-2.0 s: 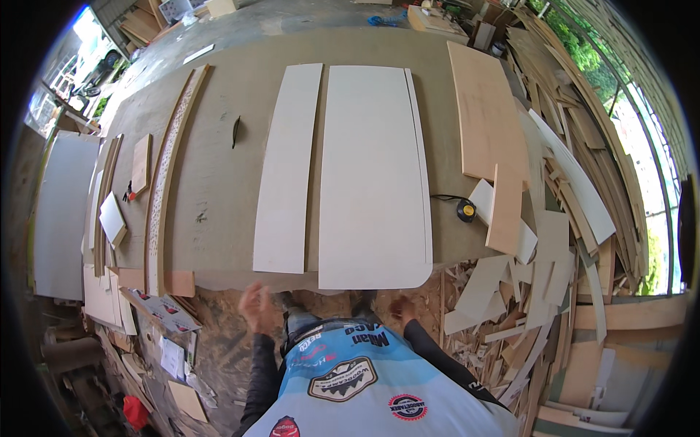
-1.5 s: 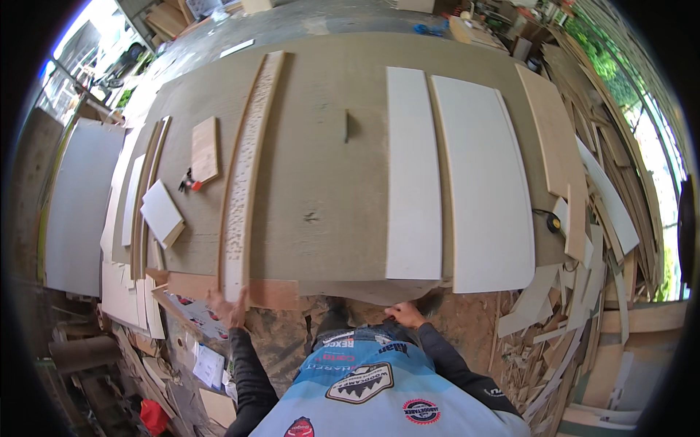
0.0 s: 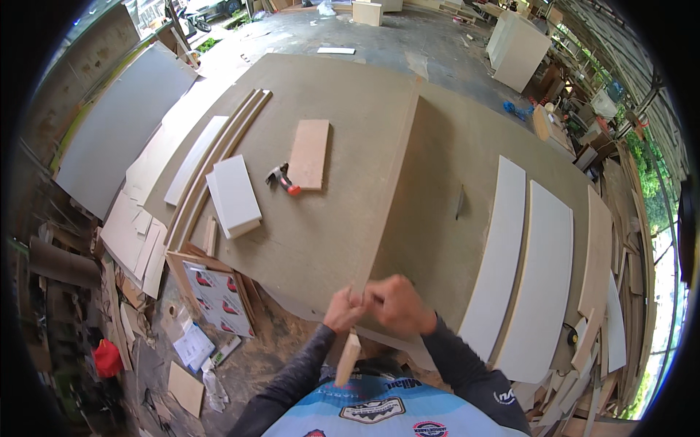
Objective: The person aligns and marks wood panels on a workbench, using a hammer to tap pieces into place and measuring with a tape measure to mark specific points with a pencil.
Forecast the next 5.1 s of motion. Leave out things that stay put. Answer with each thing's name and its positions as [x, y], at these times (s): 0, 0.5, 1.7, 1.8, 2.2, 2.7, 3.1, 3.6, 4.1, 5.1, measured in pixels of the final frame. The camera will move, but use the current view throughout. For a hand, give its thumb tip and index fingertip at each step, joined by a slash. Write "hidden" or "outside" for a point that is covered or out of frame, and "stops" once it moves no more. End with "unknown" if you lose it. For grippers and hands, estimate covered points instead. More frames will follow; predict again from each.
long wooden saw fence with speckled white face: [388, 197] [406, 185] [377, 214] [379, 215] [379, 212] [379, 213] [372, 206] [371, 205] [358, 224] [352, 238]
claw hammer with red and black handle: [283, 180] [291, 174] [398, 328] [396, 327] [393, 316] [371, 301] [370, 297] [388, 276] [371, 241] [413, 229]
left hand: [366, 308]/[361, 287] [378, 309]/[377, 293] [342, 292]/[348, 279] [343, 294]/[350, 280] [351, 286]/[357, 283] [351, 281]/[354, 287] [346, 278]/[349, 281] [331, 303]/[338, 287] [291, 352]/[297, 331] [262, 387]/[269, 370]
right hand: [354, 300]/[371, 306] [297, 188]/[299, 178] [397, 331]/[388, 331] [396, 330]/[387, 331] [392, 312]/[380, 313] [368, 302]/[364, 305] [370, 300]/[362, 303] [386, 273]/[378, 278] [369, 239]/[363, 245] [408, 222]/[403, 223]

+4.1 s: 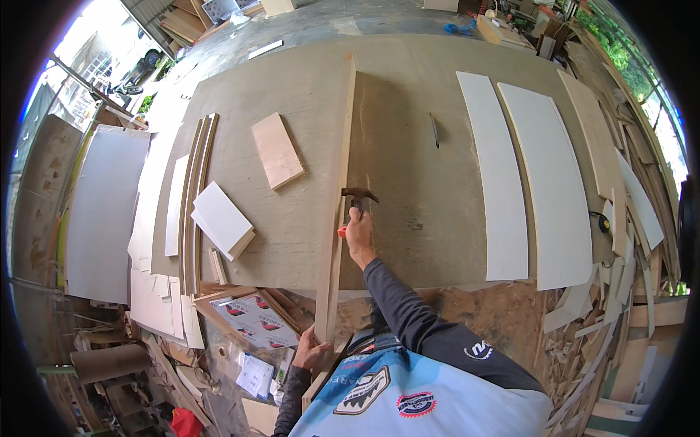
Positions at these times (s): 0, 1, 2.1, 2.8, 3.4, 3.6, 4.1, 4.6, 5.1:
long wooden saw fence with speckled white face: [340, 197] [340, 212] [322, 195] [389, 176] [395, 158] [400, 154] [387, 151] [377, 150] [403, 149]
claw hammer with red and black handle: [357, 206] [391, 177] [381, 204] [517, 262] [482, 244] [477, 243] stops
black and yellow tape measure: [604, 224] [604, 224] [604, 224] [604, 224] [604, 224] [604, 224] [604, 224] [602, 219] [492, 195]
left hand: [330, 345]/[328, 322] [320, 389]/[319, 371] [316, 346]/[315, 330] [421, 273]/[402, 252] [421, 255]/[405, 230] [419, 260]/[400, 230] [403, 263]/[385, 231] [393, 256]/[373, 233] [462, 199]/[459, 188]
right hand: [354, 206]/[352, 214] [384, 172]/[380, 176] [381, 210]/[383, 221] [512, 268]/[505, 265] [478, 254]/[473, 256] [469, 253]/[467, 257] [585, 237]/[594, 230] [592, 220]/[602, 216] [469, 209]/[471, 196]

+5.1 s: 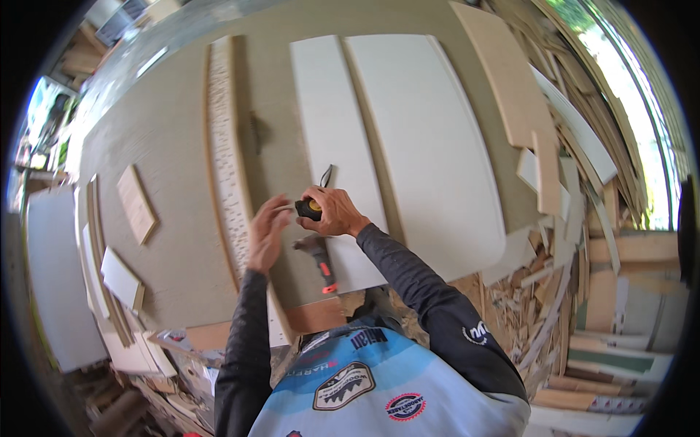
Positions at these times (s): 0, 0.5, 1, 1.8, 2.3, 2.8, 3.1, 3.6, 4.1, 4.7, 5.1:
black and yellow tape measure: [310, 208] [294, 150] [298, 126] [293, 127] stops
left hand: [286, 213]/[285, 198] [257, 166]/[259, 160] [256, 149]/[257, 145] [261, 202]/[217, 183] [260, 224]/[215, 208] [260, 225]/[214, 209] [260, 226]/[214, 210] stops
right hand: [302, 220]/[307, 200] [301, 159]/[303, 149] [313, 133]/[312, 131] [308, 133]/[307, 134] stops

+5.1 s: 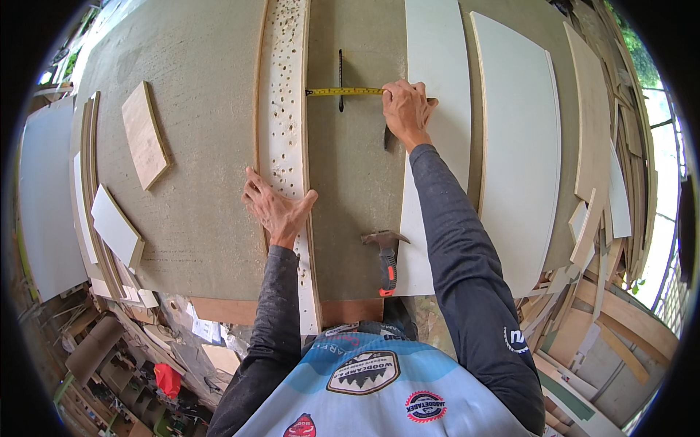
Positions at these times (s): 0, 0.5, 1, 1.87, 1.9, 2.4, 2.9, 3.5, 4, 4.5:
black and yellow tape measure: [390, 94] [391, 94] [391, 93] [389, 94] [389, 94] [389, 93] [390, 92] [389, 90] [312, 124] [275, 170]
left hand: [308, 196]/[248, 170] [308, 197]/[249, 169] [308, 196]/[247, 167] [307, 196]/[249, 166] [307, 196]/[249, 166] [308, 195]/[250, 165] [308, 194]/[248, 166] [308, 193]/[249, 164] [313, 182]/[257, 159] [321, 202]/[264, 165]
right hand: [389, 95]/[387, 97] [389, 95]/[387, 98] [388, 96]/[386, 96] [387, 96]/[385, 95] [387, 96]/[385, 95] [389, 96]/[386, 98] [388, 96]/[385, 96] [388, 93]/[387, 97] [299, 128]/[301, 106] [229, 243]/[225, 228]

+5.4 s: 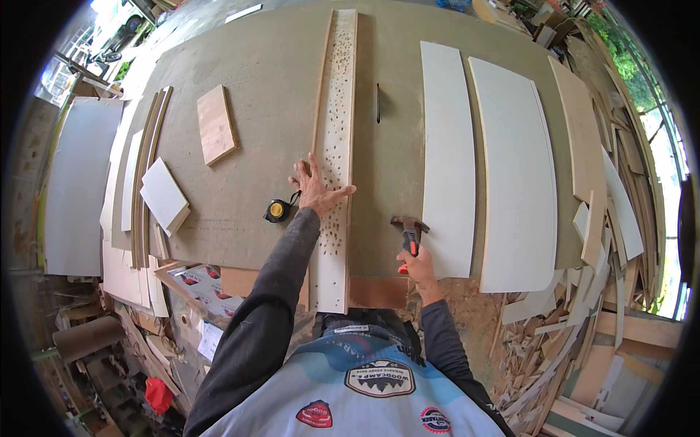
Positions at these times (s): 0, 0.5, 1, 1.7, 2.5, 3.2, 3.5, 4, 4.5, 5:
long wooden saw fence with speckled white face: [332, 142] [332, 143] [331, 143] [336, 134] [329, 130] [332, 123] [333, 119] [333, 128] [333, 132] [332, 147]
claw hammer with red and black handle: [411, 238] [344, 256] [336, 242] [349, 144] [334, 109] [345, 48] [343, 49] [291, 89] [261, 148] [261, 148]
right hand: [399, 254]/[409, 248] [346, 275]/[359, 262] [340, 263]/[349, 246] [354, 163]/[365, 161] [341, 124]/[355, 125] [344, 64]/[354, 70] [340, 57]/[349, 60] [293, 102]/[303, 98] [389, 197]/[420, 187] [429, 238]/[448, 244]

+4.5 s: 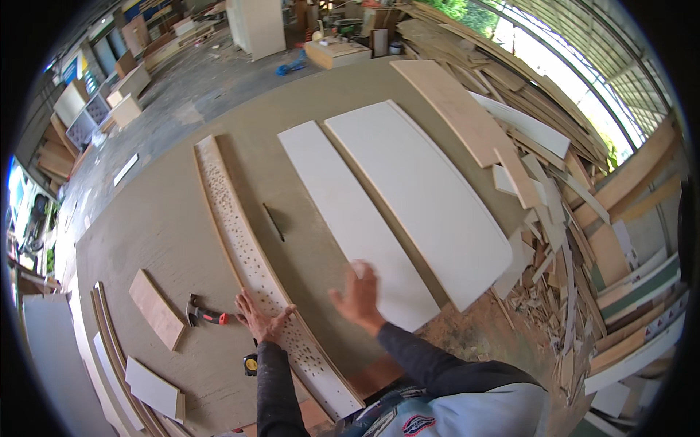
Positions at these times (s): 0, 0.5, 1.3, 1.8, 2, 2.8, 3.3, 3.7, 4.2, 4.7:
long wooden saw fence with speckled white face: [249, 268] [256, 284] stops
narrow white panel: [350, 219] [344, 230] [184, 349] [171, 355] [169, 354] [194, 355] stops
wide white panel with rounded corner: [427, 194] [427, 194] [427, 194] [427, 194] [427, 194] [403, 209] [379, 213] [413, 198] stops
stack of small plywood and white offcuts: [516, 180] [516, 180] [516, 180] [516, 180] [516, 180] [503, 181] [514, 186] [528, 203] [483, 239] [297, 397]
left hand: [293, 308]/[240, 291] [297, 301]/[266, 290] [217, 401]/[215, 404] [187, 411]/[175, 417] [202, 394]/[186, 395] [421, 310]/[418, 308] [388, 336]/[387, 335] [482, 259]/[471, 256] [481, 268]/[454, 256] [334, 409]/[299, 412]
right hand: [329, 293]/[348, 268] [385, 302]/[404, 292] [323, 384]/[323, 386] [373, 343]/[371, 344] [438, 306]/[437, 305] [518, 201]/[531, 212] [527, 207]/[527, 210] [531, 241]/[526, 237] [500, 283]/[487, 259] [453, 290]/[453, 273]

